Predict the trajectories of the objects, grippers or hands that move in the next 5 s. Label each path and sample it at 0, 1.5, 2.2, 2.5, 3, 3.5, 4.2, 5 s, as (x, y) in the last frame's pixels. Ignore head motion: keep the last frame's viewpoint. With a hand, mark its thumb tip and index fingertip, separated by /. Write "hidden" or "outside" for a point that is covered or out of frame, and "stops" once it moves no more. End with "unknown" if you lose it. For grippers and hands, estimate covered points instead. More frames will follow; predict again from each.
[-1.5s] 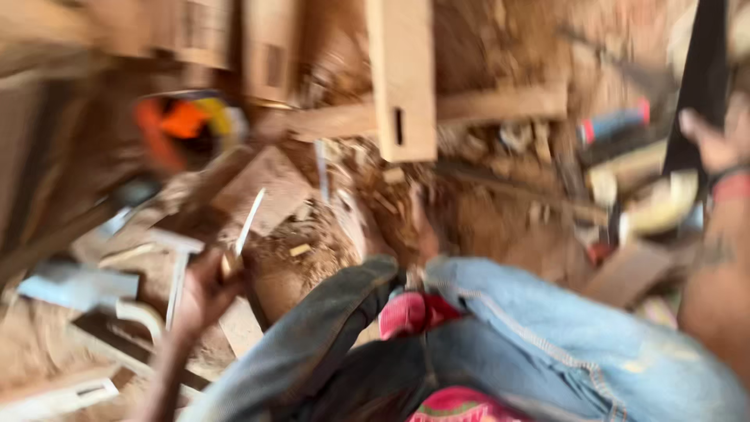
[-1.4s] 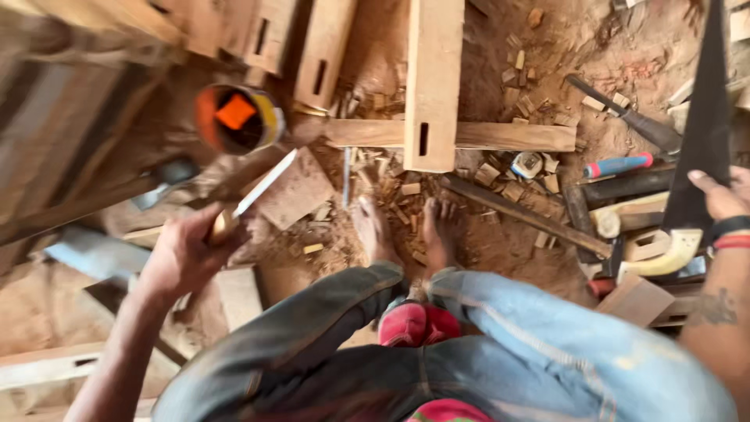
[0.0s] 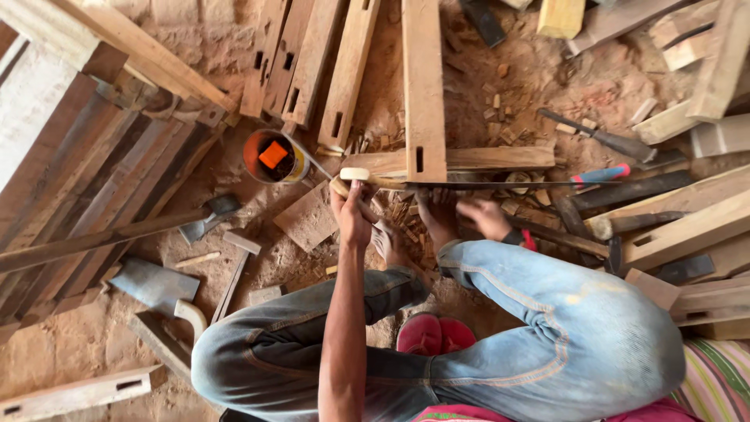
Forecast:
metal file with wooden handle: (332, 179) (372, 224) (418, 251) (424, 255) (430, 244) (410, 226) (401, 235) (409, 258)
hand saw with cream handle: (480, 184) (458, 195) (441, 184) stops
left hand: (355, 182)/(349, 174) (379, 270)/(370, 238) (400, 286)/(417, 263) (404, 290)/(425, 267) (433, 296)/(426, 265) (418, 276)/(403, 242) (411, 273)/(400, 250) (408, 298)/(407, 271)
right hand: (456, 203)/(453, 196) (466, 202)/(448, 191) (430, 195)/(423, 193) (442, 197)/(433, 194) (452, 197)/(441, 192) (459, 126)/(426, 145) (432, 151)/(425, 147) (417, 213)/(418, 211)

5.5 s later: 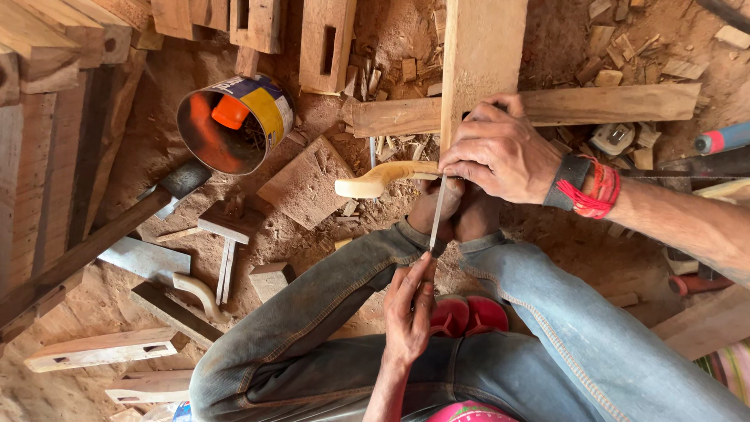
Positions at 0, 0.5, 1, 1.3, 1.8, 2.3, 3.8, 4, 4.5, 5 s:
metal file with wooden handle: (434, 237) (442, 187) (442, 174) (426, 234) (430, 216) (445, 164) (302, 194) (282, 212) (294, 190) (283, 210)
left hand: (425, 285)/(426, 256) (429, 247)/(433, 217) (429, 229)/(432, 201) (414, 280)/(419, 251) (418, 265)/(419, 237) (428, 222)/(431, 196) (355, 230)/(320, 215) (341, 234)/(306, 227) (347, 223)/(319, 210) (343, 244)/(311, 236)
right hand: (451, 177)/(449, 168) (464, 105)/(465, 105) (456, 107)/(460, 101) (450, 171)/(449, 164) (454, 146)/(455, 146) (463, 83)/(469, 88) (518, 231)/(514, 221) (529, 215)/(523, 208) (550, 276)/(548, 263) (557, 277)/(563, 259)

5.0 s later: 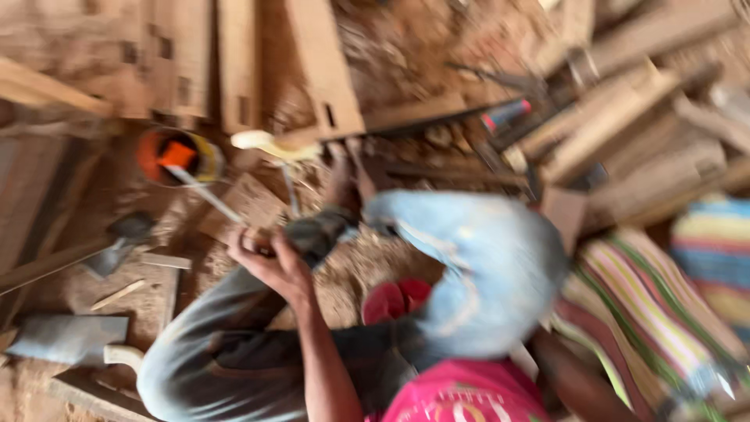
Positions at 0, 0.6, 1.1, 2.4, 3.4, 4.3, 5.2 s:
metal file with wooden handle: (220, 207) (235, 210) (216, 59) (232, 197) (233, 199) (232, 190) (285, 169)
flat rectangular wooden block: (244, 209) (244, 209) (244, 209) (253, 207) (249, 184) (286, 138) (326, 101)
left hand: (273, 233)/(246, 230) (279, 228)/(250, 226) (244, 95)/(214, 78) (248, 215)/(236, 214) (260, 252)/(232, 204) (265, 192)/(223, 189) (307, 167)/(301, 153)
right hand: (468, 268)/(469, 256) (428, 194)/(418, 172) (433, 197)/(430, 178) (400, 172)/(400, 138) (391, 169)/(385, 129) (380, 163)/(367, 141) (401, 174)/(387, 139)

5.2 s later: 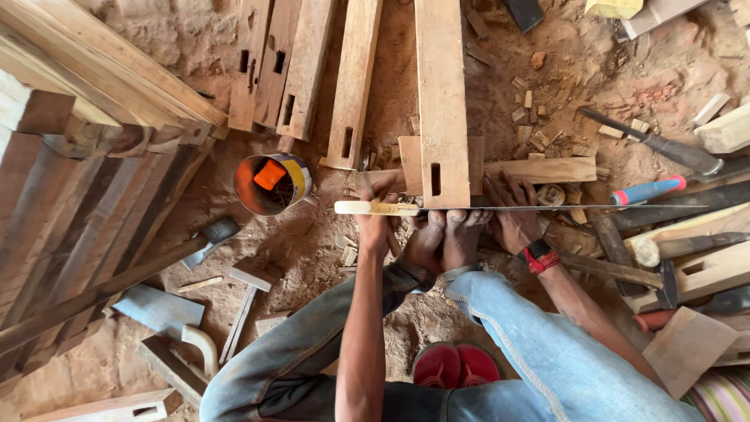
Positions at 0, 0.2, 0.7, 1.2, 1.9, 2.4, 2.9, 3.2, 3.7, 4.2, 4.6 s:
metal file with wooden handle: (370, 193) (366, 196) (381, 190) (380, 189) (378, 167) (322, 252) (412, 267) (420, 266) (424, 276) (426, 231) (420, 275)
flat rectangular wooden block: (436, 165) (436, 165) (438, 164) (437, 163) (416, 141) stops
left hand: (393, 197)/(390, 179) (390, 205)/(389, 188) (400, 200)/(398, 185) (403, 201)/(399, 189) (401, 182)/(398, 185) (354, 264)/(320, 249) (425, 315)/(405, 275) (428, 310)/(417, 269) (420, 322)/(420, 289) (421, 268)/(421, 242) (415, 316)/(417, 288)
right hand: (492, 218)/(487, 179) (493, 215)/(488, 178) (492, 216)/(487, 178) (514, 205)/(489, 171) (489, 173)/(499, 142) (504, 275)/(506, 265) (439, 204)/(427, 196) (424, 223)/(419, 219) (429, 231)/(425, 225) (430, 182)/(431, 180) (431, 228)/(429, 224)

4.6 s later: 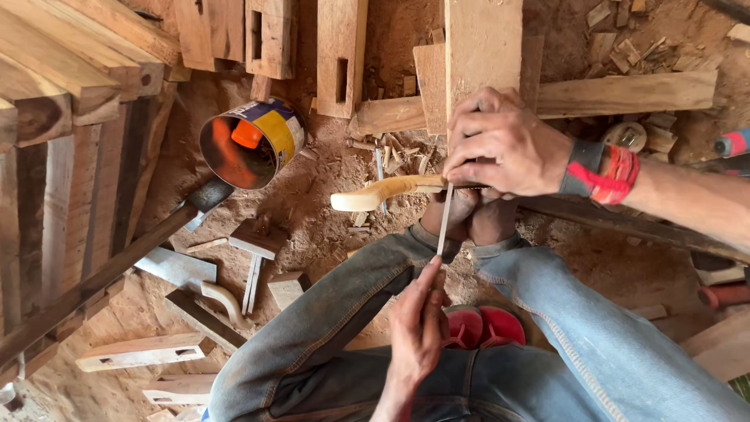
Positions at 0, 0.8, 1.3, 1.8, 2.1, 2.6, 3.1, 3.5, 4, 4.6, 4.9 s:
metal file with wooden handle: (442, 244) (454, 186) (450, 193) (438, 242) (442, 245) (443, 216) (449, 180) (444, 222) (440, 242) (437, 239) (450, 181)
left hand: (436, 289)/(438, 257) (445, 244)/(446, 211) (440, 243)/(442, 208) (436, 292)/(432, 264) (439, 293)/(440, 263) (434, 270)/(433, 243) (439, 236)/(438, 208) (436, 270)/(437, 242) (433, 287)/(432, 259) (428, 288)/(430, 261) (438, 235)/(438, 207)
right hand: (458, 185)/(455, 179) (469, 118)/(472, 109) (467, 126)/(471, 121) (461, 177)/(455, 172) (467, 178)/(458, 173) (443, 149)/(448, 145) (464, 103)/(468, 96) (457, 149)/(460, 152) (461, 181)/(457, 173) (456, 180)/(455, 173) (463, 107)/(467, 105)

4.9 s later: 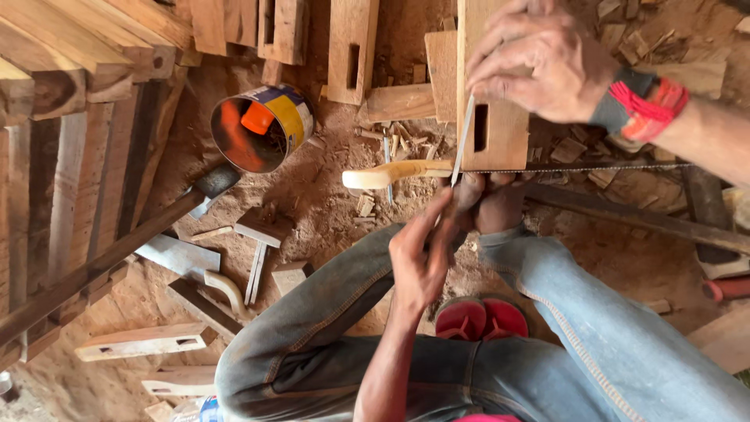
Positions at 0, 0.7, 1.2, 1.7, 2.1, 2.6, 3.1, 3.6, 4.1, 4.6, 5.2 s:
metal file with wooden handle: (457, 168) (447, 206) (454, 175) (453, 177) (443, 225) (443, 235) (451, 207) (462, 175) (461, 181) (460, 197) (459, 201)
left hand: (445, 222)/(445, 193) (435, 258)/(435, 230) (443, 231)/(440, 201) (442, 227)/(441, 201) (432, 271)/(434, 244) (435, 280)/(436, 253) (442, 252)/(442, 225) (450, 227)/(450, 199) (453, 232)/(453, 204) (452, 247)/(452, 218) (453, 251)/(451, 223)
right hand: (472, 94)/(475, 92) (471, 136)/(471, 132) (473, 103)/(476, 98) (469, 106)/(473, 103) (464, 167)/(456, 160) (469, 174)/(464, 166) (475, 137)/(474, 132) (480, 102)/(481, 98) (474, 112)/(478, 108) (478, 133)/(481, 128) (473, 133)/(473, 131)

